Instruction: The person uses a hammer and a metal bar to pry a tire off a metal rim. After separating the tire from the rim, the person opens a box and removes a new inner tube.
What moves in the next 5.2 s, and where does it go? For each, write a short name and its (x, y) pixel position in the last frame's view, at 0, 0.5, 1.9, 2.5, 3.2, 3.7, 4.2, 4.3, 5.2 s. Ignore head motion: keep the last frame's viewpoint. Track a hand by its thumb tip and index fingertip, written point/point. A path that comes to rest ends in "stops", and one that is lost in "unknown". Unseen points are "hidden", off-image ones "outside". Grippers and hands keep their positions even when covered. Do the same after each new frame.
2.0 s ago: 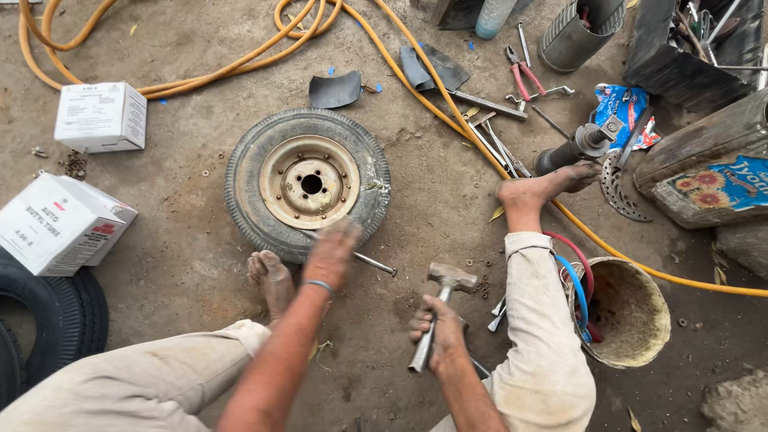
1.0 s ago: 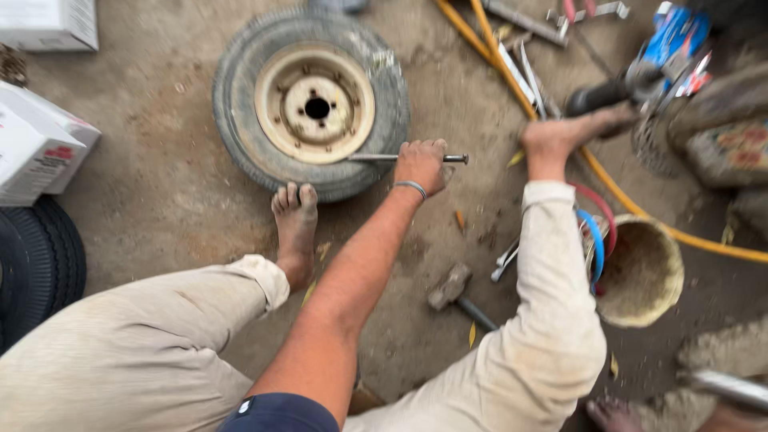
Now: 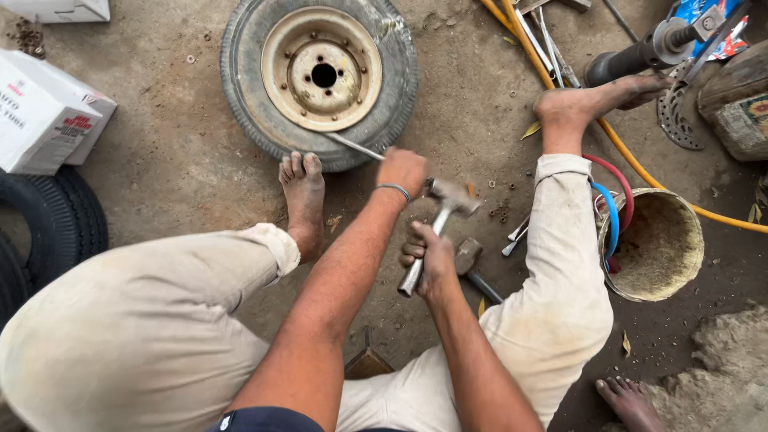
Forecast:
small worn tire on cream metal rim: (320, 73) (321, 66) (323, 72) (321, 71) (330, 76) (330, 76) (330, 76) (330, 76) (337, 79)
metal pry bar: (378, 157) (379, 156) (403, 149) (383, 151) (428, 130) (406, 147) (387, 153) (382, 152) (436, 117)
hammer with shiny steel handle: (437, 228) (496, 223) (645, 242) (510, 212) (744, 307) (493, 214) (447, 215) (454, 218) (694, 283)
left hand: (415, 174)/(417, 178) (351, 164)/(334, 111) (434, 163)/(434, 162) (356, 169)/(341, 117) (458, 145)/(454, 127) (437, 160)/(435, 157) (427, 168)/(431, 167) (415, 172)/(424, 166) (426, 134)/(432, 86)
right hand: (439, 225)/(438, 240) (502, 208)/(493, 221) (601, 36)/(597, 56) (511, 186)/(505, 202) outside/(753, 263) (496, 198)/(487, 202) (448, 195)/(451, 211) (440, 198)/(444, 212) (726, 263)/(693, 263)

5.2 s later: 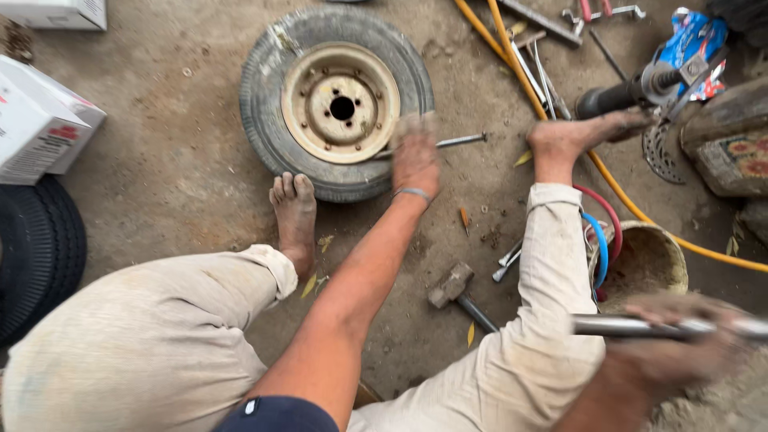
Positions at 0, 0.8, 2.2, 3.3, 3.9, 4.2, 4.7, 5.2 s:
metal pry bar: (434, 145) (371, 185) (329, 185) (405, 176) (393, 186) (394, 185) (408, 193) (483, 190)
hammer with shiny steel handle: (690, 328) (563, 261) (401, 250) (542, 324) (486, 296) (449, 246) (416, 272) (407, 279)
left hand: (424, 160)/(431, 114) (410, 210)/(413, 211) (354, 192)/(348, 185) (439, 185)/(419, 190) (430, 182)/(410, 194) (421, 197)/(413, 199) (436, 162)/(422, 180) (392, 98)/(379, 109)
right hand: (722, 309)/(689, 307) (569, 240)/(551, 249) (383, 259)/(391, 263) (498, 267)/(493, 280) (449, 253)/(445, 256) (426, 252)/(435, 252) (421, 239)/(429, 232) (456, 221)/(454, 236)

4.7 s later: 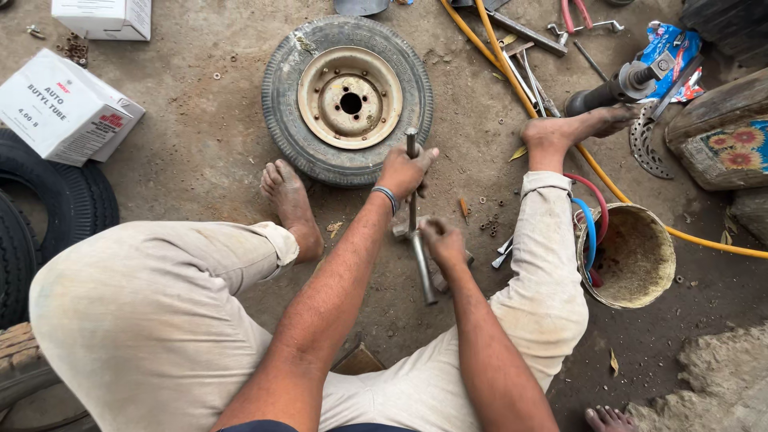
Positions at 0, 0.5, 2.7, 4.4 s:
small worn tire on cream metal rim: (348, 101) (346, 103) (320, 113) (320, 113)
metal pry bar: (412, 178) (479, 175) (477, 169) (394, 168)
hammer with shiny steel handle: (420, 256) (411, 262) (411, 262) (437, 243)
left hand: (437, 149)/(424, 165) (398, 98)/(385, 108) unknown
right hand: (425, 228)/(432, 223) (456, 203)/(454, 218) (449, 205)/(449, 211) (406, 238)/(418, 247)

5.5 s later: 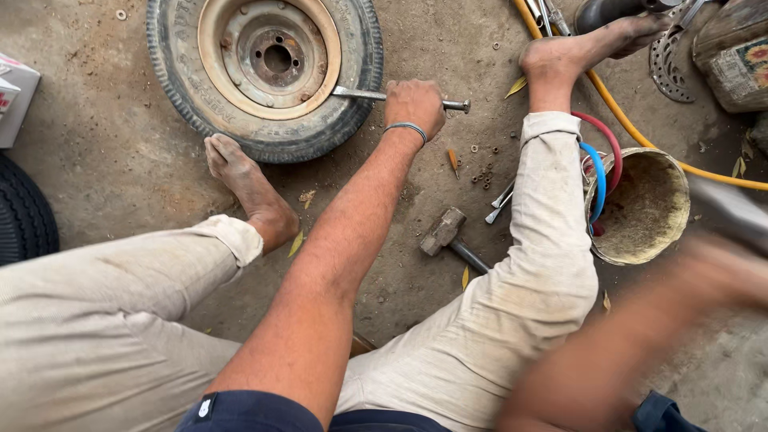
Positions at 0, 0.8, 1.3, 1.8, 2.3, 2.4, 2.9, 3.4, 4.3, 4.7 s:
small worn tire on cream metal rim: (268, 55) (268, 55) (268, 55) (268, 55) (268, 55) (268, 55) (256, 40) (285, 44) stops
metal pry bar: (401, 100) (394, 85) (380, 99) (368, 116) (367, 129) (370, 127) (353, 126) (353, 126) (390, 118) (371, 125)
hammer with shiny steel handle: (732, 210) (581, 172) (511, 155) (446, 165) (686, 217) (580, 209) (498, 174) (610, 191) (700, 220) (439, 192)
left hand: (430, 104)/(429, 103) (435, 84)/(432, 85) (419, 97)/(419, 98) (416, 121)/(414, 120) (408, 141)/(409, 142) (412, 143)/(414, 135) (303, 120)/(290, 83) (386, 96)/(356, 59) (419, 132)/(418, 131) (407, 142)/(408, 141)
right hand: (597, 25)/(584, 45) (669, 18)/(692, 12) (499, 126)/(512, 150) (459, 111)/(472, 133) (683, 173)/(670, 201) (541, 164)/(543, 188) (489, 141)/(496, 162) (600, 99)/(589, 116) (725, 183)/(704, 193) (435, 167)/(443, 182)

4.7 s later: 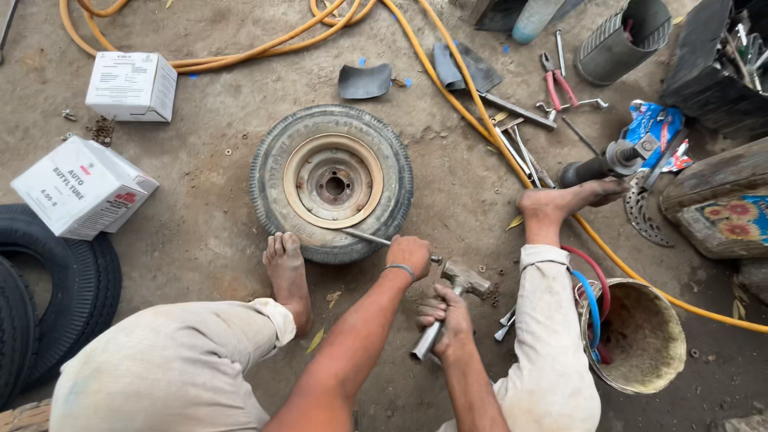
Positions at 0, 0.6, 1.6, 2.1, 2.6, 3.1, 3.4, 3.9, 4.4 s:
metal pry bar: (391, 245) (385, 248) (419, 210) (394, 239) (394, 249) (382, 246) (382, 246) (421, 230) (398, 240)
hammer with shiny steel handle: (446, 305) (434, 306) (651, 365) (457, 286) (633, 351) (485, 305) (509, 312) (752, 389) (553, 304)
left hand: (421, 261)/(422, 260) (416, 266)/(417, 265) (419, 210)/(417, 187) (426, 245)/(426, 244) (422, 263)/(424, 263) (369, 261)/(358, 215) (373, 258)/(351, 209) (444, 234)/(439, 231) (424, 251)/(422, 252)
right hand: (443, 283)/(450, 297) (451, 289)/(454, 306) (651, 341)/(649, 342) (464, 268)/(462, 282) (637, 324)/(612, 337) (487, 282)/(486, 299) (521, 293)/(514, 309) (765, 355)/(730, 353) (568, 293)/(552, 301)

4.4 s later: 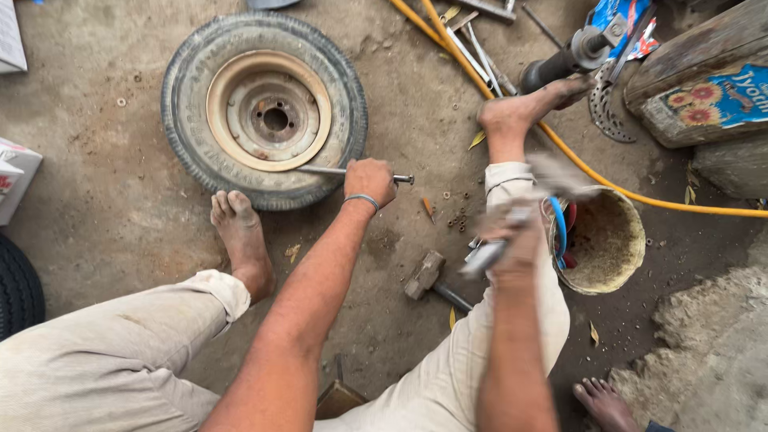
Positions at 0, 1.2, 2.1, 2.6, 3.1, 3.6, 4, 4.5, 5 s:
metal pry bar: (355, 174) (346, 173) (340, 182) (332, 188) (332, 194) (377, 140) (375, 172) (352, 188) (340, 194)
hammer with shiny steel handle: (522, 218) (495, 224) (448, 221) (401, 247) (445, 240) (607, 261) (443, 221) (604, 248) (443, 234)
left hand: (385, 182)/(383, 183) (333, 195)/(292, 147) (377, 191)/(383, 190) (366, 201)/(375, 189) (312, 207)/(283, 148) (391, 142)/(381, 106) (397, 176)/(398, 176) (386, 198)/(391, 197) (342, 211)/(334, 161)
right hand: (536, 205)/(520, 217) (497, 211)/(486, 229) (439, 213)/(440, 224) (387, 231)/(394, 247) (440, 220)/(441, 236) (612, 244)/(596, 253) (451, 204)/(457, 219) (600, 214)/(584, 236) (429, 229)/(440, 242)

